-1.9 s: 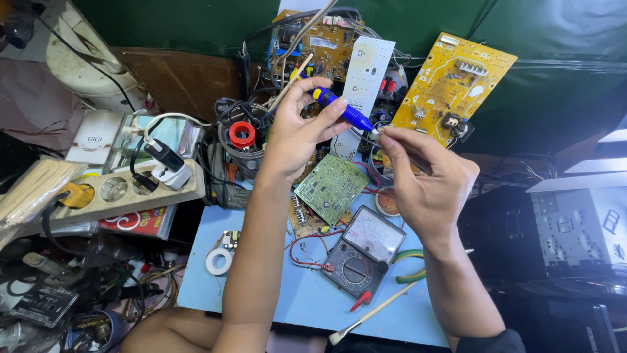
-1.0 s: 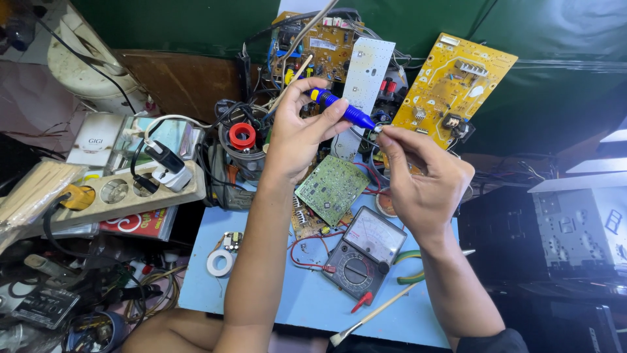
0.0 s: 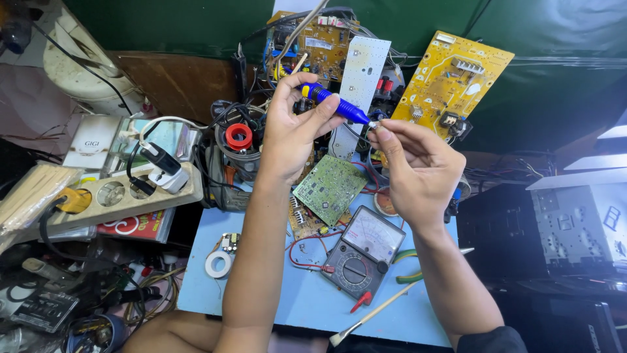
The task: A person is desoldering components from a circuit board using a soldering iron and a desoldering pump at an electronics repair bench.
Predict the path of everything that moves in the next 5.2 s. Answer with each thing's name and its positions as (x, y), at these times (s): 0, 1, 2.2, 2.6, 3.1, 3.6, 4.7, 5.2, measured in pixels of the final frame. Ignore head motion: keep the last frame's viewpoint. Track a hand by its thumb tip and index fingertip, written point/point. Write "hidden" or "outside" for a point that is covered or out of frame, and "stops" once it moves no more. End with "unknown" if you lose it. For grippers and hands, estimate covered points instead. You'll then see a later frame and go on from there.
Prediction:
left hand: (335, 96)/(316, 76) (338, 97)/(318, 78) (343, 97)/(327, 90) (345, 91)/(334, 83) (360, 121)/(334, 88) (360, 117)/(335, 88) (358, 114)/(331, 88) (356, 115)/(329, 92)
right hand: (382, 130)/(385, 119) (386, 127)/(389, 122) (383, 126)/(384, 126) (384, 125)/(386, 126) (386, 125)/(386, 124) (394, 126)/(395, 124) (384, 123)/(384, 119) (380, 125)/(377, 123)

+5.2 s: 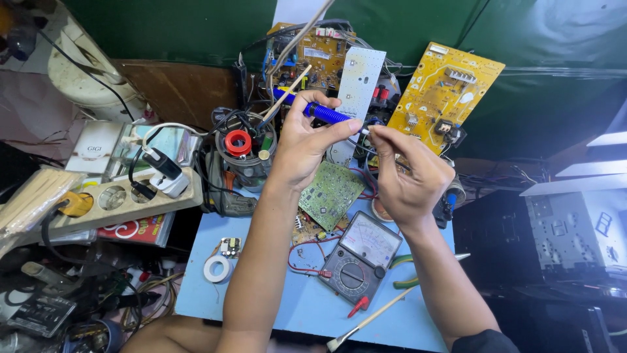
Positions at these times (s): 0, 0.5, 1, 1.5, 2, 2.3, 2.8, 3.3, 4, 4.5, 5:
left hand: (354, 121)/(328, 100) (355, 121)/(325, 100) (350, 135)/(325, 90) (351, 143)/(338, 110) (347, 136)/(332, 108) (348, 134)/(335, 107) (349, 129)/(339, 96) (350, 131)/(340, 97) (347, 132)/(339, 99) (351, 130)/(339, 97) (353, 123)/(338, 95)
right hand: (377, 131)/(374, 129) (378, 130)/(372, 128) (385, 127)/(385, 120) (372, 143)/(368, 140) (369, 146)/(368, 141) (372, 144)/(370, 139) (372, 141)/(371, 139) (371, 137)/(372, 135) (369, 139)/(365, 137) (374, 136)/(368, 134) (375, 135)/(374, 132)

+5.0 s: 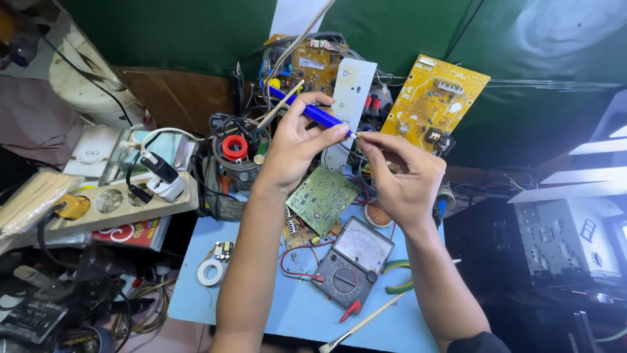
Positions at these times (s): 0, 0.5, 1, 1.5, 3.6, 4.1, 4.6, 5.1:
blue and yellow desoldering pump: (312, 112) (312, 117) (318, 110) (320, 108) (326, 110) (324, 110) (346, 115) (348, 147)
left hand: (344, 129)/(330, 103) (345, 134)/(332, 107) (353, 127)/(343, 103) (360, 125)/(345, 100) unknown
right hand: (365, 140)/(363, 137) (368, 142)/(367, 137) (371, 132)/(367, 127) (365, 135)/(368, 128) (376, 128)/(381, 119) (376, 129)/(380, 119) (404, 126)/(408, 118) (408, 143)/(408, 136)

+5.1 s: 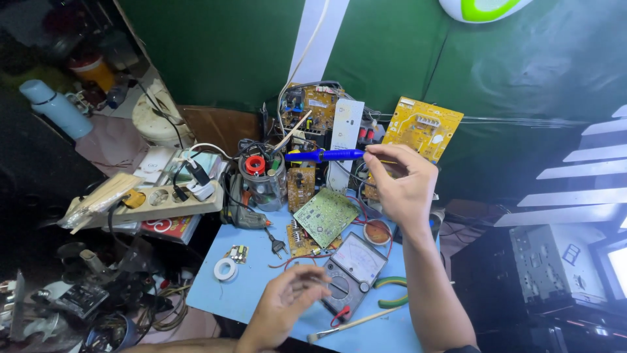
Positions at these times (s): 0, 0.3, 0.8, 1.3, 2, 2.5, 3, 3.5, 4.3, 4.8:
blue and yellow desoldering pump: (323, 156) (321, 145) (319, 125) (321, 130) (347, 139) (318, 120) (319, 125) (333, 148) (325, 138) (317, 122)
left hand: (319, 284)/(327, 271) (319, 155)/(332, 151) (332, 129)/(337, 126) (344, 139)/(343, 133) (359, 161)/(366, 149) (324, 136)/(334, 127) (333, 143)/(335, 136) (333, 172)/(338, 158) (333, 142)/(338, 136) (334, 153)/(335, 127)
right hand: (367, 154)/(367, 149) (360, 156)/(364, 149) (362, 142)/(364, 133) (369, 141)/(371, 133) (379, 138)/(385, 132) (340, 160)/(346, 149) (340, 162)/(344, 152) (350, 160)/(345, 154) (351, 149)/(348, 145) (345, 159)/(351, 151)

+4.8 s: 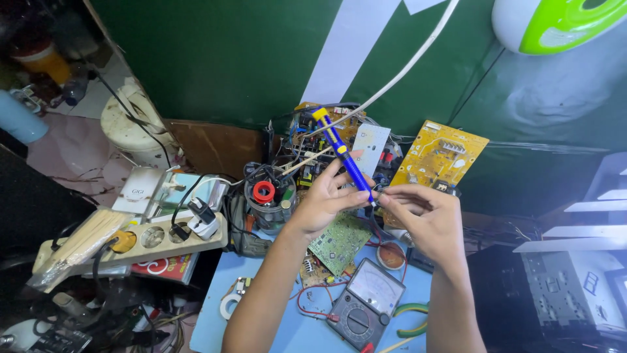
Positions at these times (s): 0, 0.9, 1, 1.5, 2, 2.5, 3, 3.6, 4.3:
blue and yellow desoldering pump: (345, 156) (336, 150) (336, 149) (340, 152) (341, 152) (341, 150) (340, 150) (330, 159) (328, 162)
left hand: (369, 196)/(363, 159) (361, 181)/(354, 162) (362, 180)/(356, 163) (364, 183)/(361, 164) (364, 182)/(361, 163) (366, 181)/(360, 164) (365, 179)/(358, 163) (364, 177)/(354, 167) (363, 183)/(354, 163)

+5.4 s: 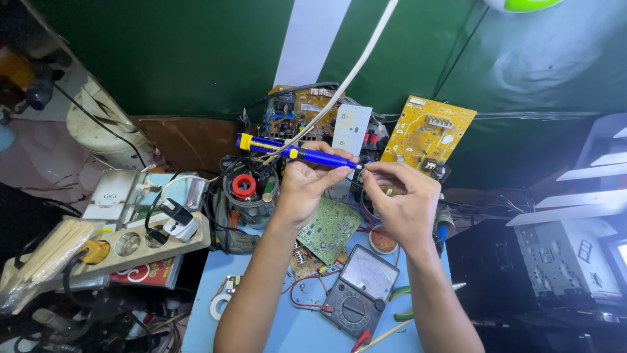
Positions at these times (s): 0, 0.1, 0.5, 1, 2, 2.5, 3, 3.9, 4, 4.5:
blue and yellow desoldering pump: (299, 154) (298, 154) (302, 141) (351, 191) (361, 192) (357, 185) (353, 183) (347, 185) (355, 182) (355, 176)
left hand: (348, 168)/(333, 153) (349, 168)/(334, 153) (342, 181)/(331, 158) (346, 232)/(346, 211) (343, 225)/(338, 176) (345, 217)/(337, 164) (344, 211)/(338, 171) (330, 194)/(335, 160) (332, 196)/(337, 160) (353, 212)/(352, 176)
right hand: (364, 171)/(367, 169) (366, 169)/(369, 167) (368, 187)/(362, 177) (358, 181)/(345, 167) (386, 166)/(357, 191) (370, 171)/(349, 183) (353, 177)/(347, 164) (350, 176)/(342, 168) (356, 173)/(349, 164) (355, 171)/(350, 150)

